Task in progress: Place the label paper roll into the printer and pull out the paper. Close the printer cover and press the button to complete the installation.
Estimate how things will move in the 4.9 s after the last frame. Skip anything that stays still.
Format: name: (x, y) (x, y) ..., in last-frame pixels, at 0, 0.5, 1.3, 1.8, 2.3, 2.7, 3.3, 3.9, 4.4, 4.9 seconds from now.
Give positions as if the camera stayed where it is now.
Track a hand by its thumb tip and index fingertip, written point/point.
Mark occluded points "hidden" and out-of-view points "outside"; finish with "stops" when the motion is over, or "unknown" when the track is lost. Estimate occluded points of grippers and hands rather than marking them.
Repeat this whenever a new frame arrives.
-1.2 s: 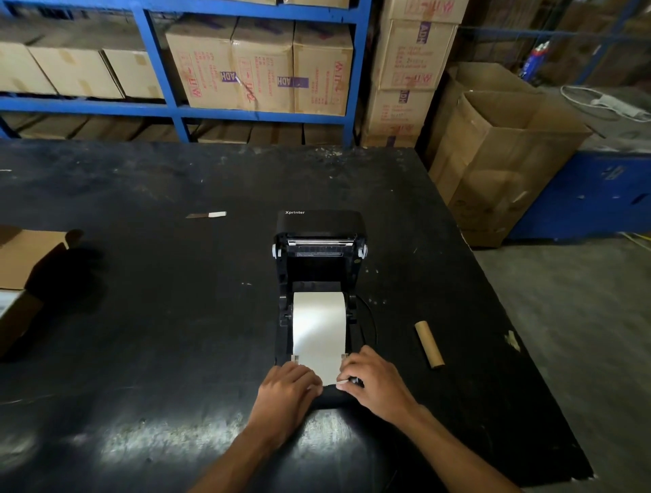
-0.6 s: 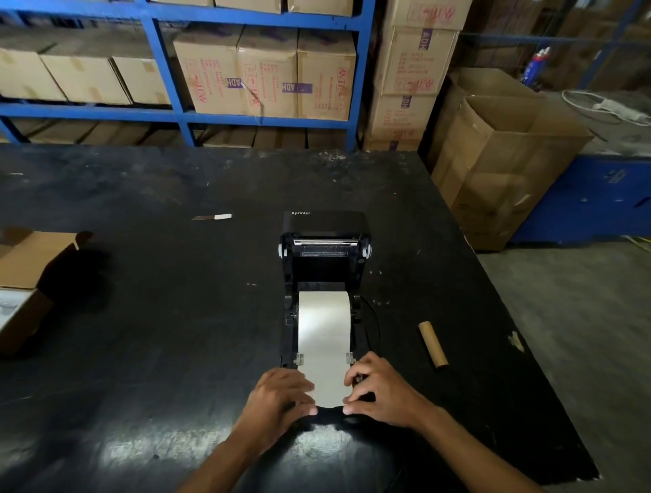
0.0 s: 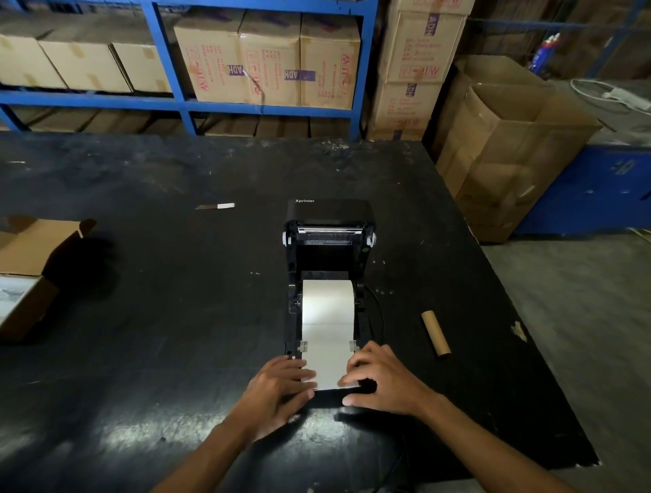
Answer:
white label paper roll: (329, 320) (328, 327) (330, 334) (329, 340) (334, 398) stops
black printer cover: (329, 229) (329, 229) (329, 229) (329, 229) (329, 229) (329, 230) (330, 287) (329, 316) stops
left hand: (311, 388)/(318, 383) (314, 404)/(320, 400) (316, 417)/(318, 416) (307, 389)/(323, 371) (295, 276)/(285, 252) (300, 230)/(276, 214) (305, 293)/(288, 278) (306, 334)/(292, 308) (306, 309)/(287, 287) (307, 315)/(287, 289)
right hand: (341, 393)/(338, 381) (346, 406)/(346, 402) (345, 419)/(349, 417) (348, 399)/(337, 385) (358, 283)/(355, 260) (344, 244)/(371, 210) (351, 319)/(372, 268) (356, 336)/(370, 308) (361, 308)/(369, 297) (360, 311)/(369, 298)

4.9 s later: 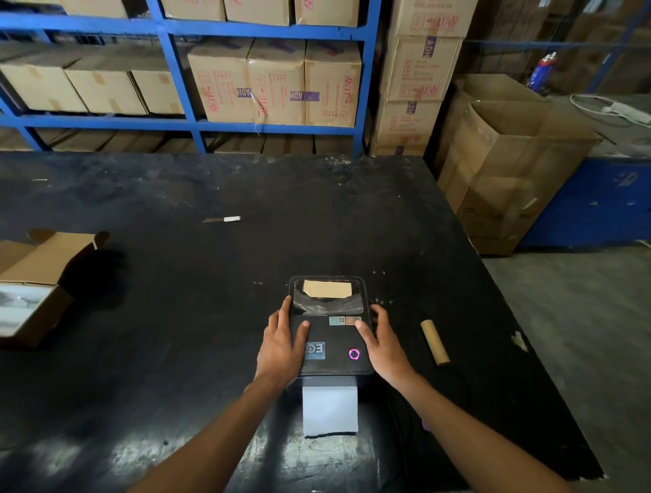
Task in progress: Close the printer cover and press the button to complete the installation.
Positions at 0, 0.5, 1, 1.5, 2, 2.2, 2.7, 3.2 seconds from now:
left hand: (306, 321)/(287, 296) (306, 321)/(287, 295) (306, 321)/(287, 295) (306, 320)/(287, 294) (306, 320)/(287, 294) (306, 321)/(287, 294) (306, 320)/(288, 294) (303, 293)/(290, 280)

